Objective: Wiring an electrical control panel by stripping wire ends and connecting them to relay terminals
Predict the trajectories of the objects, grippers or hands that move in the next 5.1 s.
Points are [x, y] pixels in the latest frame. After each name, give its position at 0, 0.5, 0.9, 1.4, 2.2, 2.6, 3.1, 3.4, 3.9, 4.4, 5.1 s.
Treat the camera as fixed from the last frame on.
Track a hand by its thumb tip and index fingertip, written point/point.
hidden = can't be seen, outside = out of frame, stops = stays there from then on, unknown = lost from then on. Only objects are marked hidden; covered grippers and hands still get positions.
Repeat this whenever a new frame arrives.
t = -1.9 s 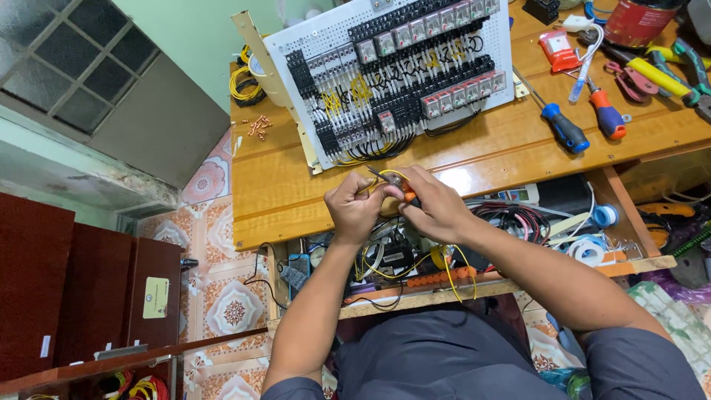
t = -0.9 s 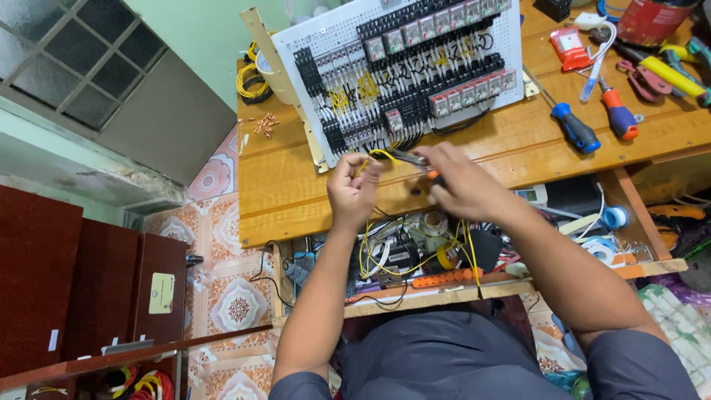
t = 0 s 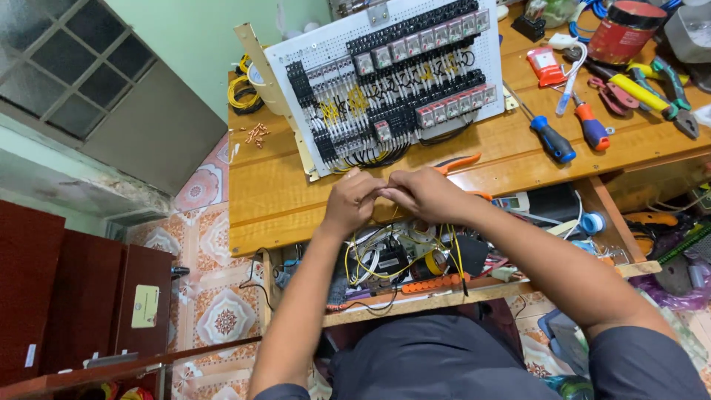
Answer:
orange-handled snips: [444, 173] [444, 173] [444, 173] [444, 173] [444, 173] [444, 173] [444, 173] [439, 179] [451, 173] [433, 161] [426, 179]
long yellow wire: [379, 194] [362, 192] [361, 192] [355, 192] [336, 241] [336, 244] [340, 240] [337, 175] [330, 148] [361, 133] [390, 133]
short yellow insulation piece: hidden hidden hidden [376, 220] hidden hidden [270, 176] stops
left hand: [388, 189]/[387, 188] [359, 187]/[362, 190] [359, 185]/[360, 189] [357, 182]/[358, 188] [358, 177]/[361, 181] [363, 184]/[363, 186] [352, 181]/[355, 177] [334, 175]/[343, 165] [327, 157]/[336, 147] [361, 146]/[366, 139] [384, 144]/[386, 138]
right hand: [386, 194]/[392, 194] [366, 198]/[371, 207] [367, 197]/[372, 208] [369, 201]/[372, 212] [312, 200]/[314, 187] [270, 174]/[275, 176] [303, 173]/[314, 167] [434, 197]/[436, 171] [454, 192]/[445, 161] [424, 189]/[409, 170] [418, 192]/[405, 155]

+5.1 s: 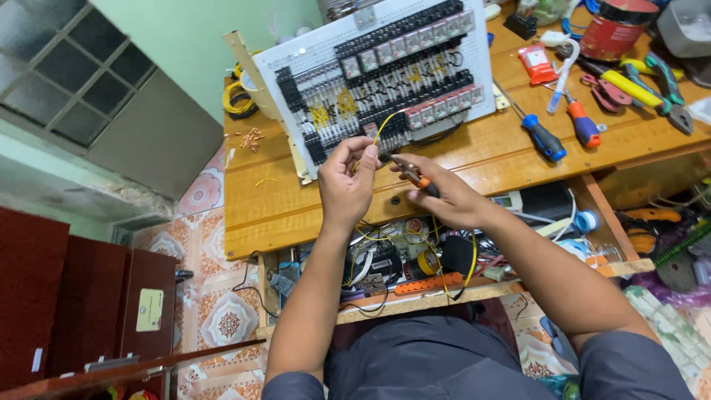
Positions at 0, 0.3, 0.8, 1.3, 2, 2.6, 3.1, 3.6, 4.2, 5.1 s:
orange-handled snips: [419, 180] [422, 178] [421, 175] [420, 179] [427, 177] [422, 182] [437, 175] [447, 167] [447, 167] [428, 176]
long yellow wire: [378, 136] [400, 143] [399, 147] [405, 150] [411, 149] [399, 159] [372, 141] [394, 186] [389, 194] [364, 168]
left hand: [372, 147]/[375, 140] [391, 153]/[394, 152] [392, 154]/[394, 156] [398, 158]/[398, 159] [407, 167]/[405, 164] [409, 169]/[388, 176] [359, 156]/[365, 156] [389, 193]/[388, 193] [387, 190]/[385, 195] [357, 171]/[362, 170]
right hand: [408, 194]/[395, 157] [409, 187]/[400, 148] [411, 188]/[401, 148] [411, 198]/[399, 161] [416, 192]/[407, 153] [413, 203]/[399, 166] [436, 193]/[429, 159] [408, 189]/[402, 178] [391, 203]/[401, 199] [419, 182]/[417, 163]

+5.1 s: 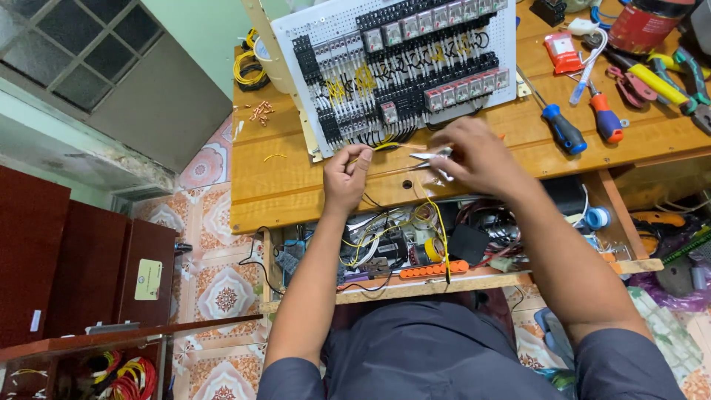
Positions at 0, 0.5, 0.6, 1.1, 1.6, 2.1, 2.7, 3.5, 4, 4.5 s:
orange-handled snips: [444, 160] [448, 135] [439, 135] [435, 154] [437, 156] [442, 153] [446, 154] [466, 126] [449, 147] [446, 152]
long yellow wire: [378, 148] [351, 133] [356, 127] [397, 117] [416, 129] [420, 133] [419, 135] [403, 113] [406, 117] [410, 121]
left hand: [370, 151]/[375, 150] [341, 143]/[346, 141] [347, 140]/[351, 138] [390, 124]/[394, 121] [410, 134]/[414, 133] [441, 159]/[417, 151] [431, 143]/[401, 165] [405, 124]/[405, 137] [396, 131]/[409, 137] [404, 134]/[415, 144]
right hand: [432, 166]/[432, 146] [451, 147]/[445, 134] [444, 154]/[435, 145] [430, 176]/[420, 164] [432, 177]/[413, 140] [432, 167]/[417, 135] [426, 173]/[418, 142] [454, 152]/[452, 124] [438, 163]/[426, 127] [434, 162]/[424, 130]

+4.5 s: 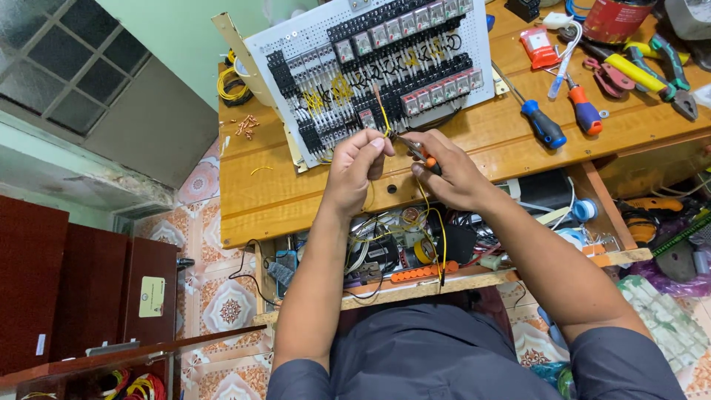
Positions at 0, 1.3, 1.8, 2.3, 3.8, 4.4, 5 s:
orange-handled snips: [423, 157] [419, 147] [418, 148] [429, 143] [429, 146] [478, 114] [451, 154]
long yellow wire: [387, 128] [402, 137] [401, 138] [388, 132] [401, 130] [381, 121] [386, 170]
left hand: [381, 142]/[393, 150] [432, 152]/[394, 166] [425, 153]/[391, 165] [383, 144]/[384, 155] [425, 144]/[401, 152] [394, 134]/[386, 130] [384, 167]/[389, 163]
right hand: [416, 166]/[402, 136] [413, 172]/[399, 149] [412, 177]/[397, 150] [431, 157]/[414, 123] [415, 157]/[410, 147] [465, 131]/[471, 112] [422, 148]/[418, 125]

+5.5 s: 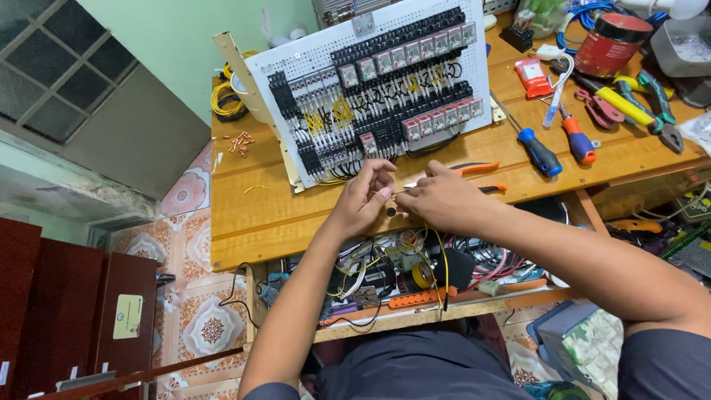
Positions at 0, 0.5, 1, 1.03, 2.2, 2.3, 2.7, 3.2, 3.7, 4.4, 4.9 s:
long yellow wire: [386, 191] [375, 179] [371, 182] [371, 181] [363, 183] [363, 187] [361, 189] [360, 192] [364, 178] [396, 189] [375, 167]
short yellow insulation piece: hidden hidden [402, 213] [402, 213] hidden hidden hidden [254, 188] stops
left hand: [387, 189]/[392, 169] [385, 182]/[380, 176] [381, 181]/[381, 177] [380, 180]/[381, 176] [378, 175]/[379, 174] [382, 177]/[383, 175] [377, 178]/[373, 180] [371, 185]/[385, 177] [362, 183]/[363, 161] [390, 194]/[392, 191] [367, 182]/[372, 181]
right hand: [404, 209]/[413, 205] [402, 214]/[406, 220] [408, 219]/[415, 228] [409, 219]/[416, 227] [479, 232]/[469, 222] [434, 217]/[418, 206] [262, 192]/[264, 189] [345, 192]/[349, 185] [436, 199]/[426, 165] [411, 161]/[413, 161] [441, 171]/[447, 141]

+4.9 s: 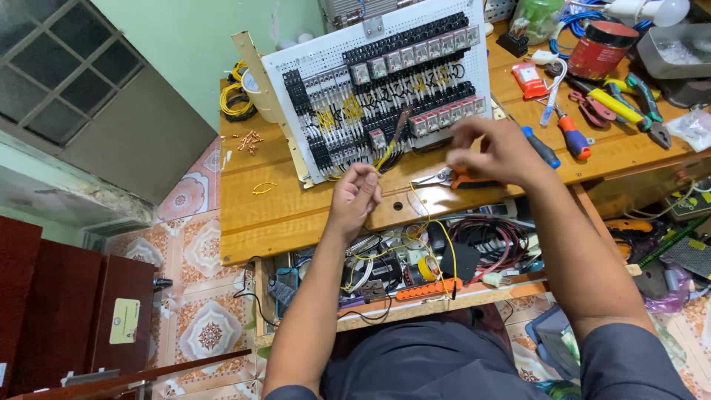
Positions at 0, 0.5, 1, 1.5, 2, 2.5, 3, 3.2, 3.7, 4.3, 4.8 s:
orange-handled snips: [457, 177] [461, 160] [425, 172] [427, 188] [430, 184] [439, 180] [435, 182] [437, 181] [430, 184] [432, 178] [437, 172]
long yellow wire: [382, 160] [347, 154] [366, 152] [414, 160] [426, 154] [431, 162] [423, 162] [424, 158] [415, 163] [418, 151] [418, 154]
left hand: [374, 174]/[379, 173] [346, 167]/[348, 164] [366, 170]/[365, 167] [408, 174]/[408, 175] [414, 170]/[415, 171] [418, 170]/[426, 171] [441, 179]/[417, 182] [438, 174]/[416, 182] [421, 174]/[399, 188] [402, 157]/[411, 162] [413, 168]/[417, 169]
right hand: [446, 161]/[451, 134] [460, 174]/[452, 152] [416, 194]/[407, 173] [419, 201]/[406, 167] [419, 198]/[413, 172] [428, 183]/[422, 157] [424, 194]/[419, 171] [425, 189]/[418, 165] [426, 195]/[414, 172] [425, 190]/[415, 161] [429, 185]/[422, 156]

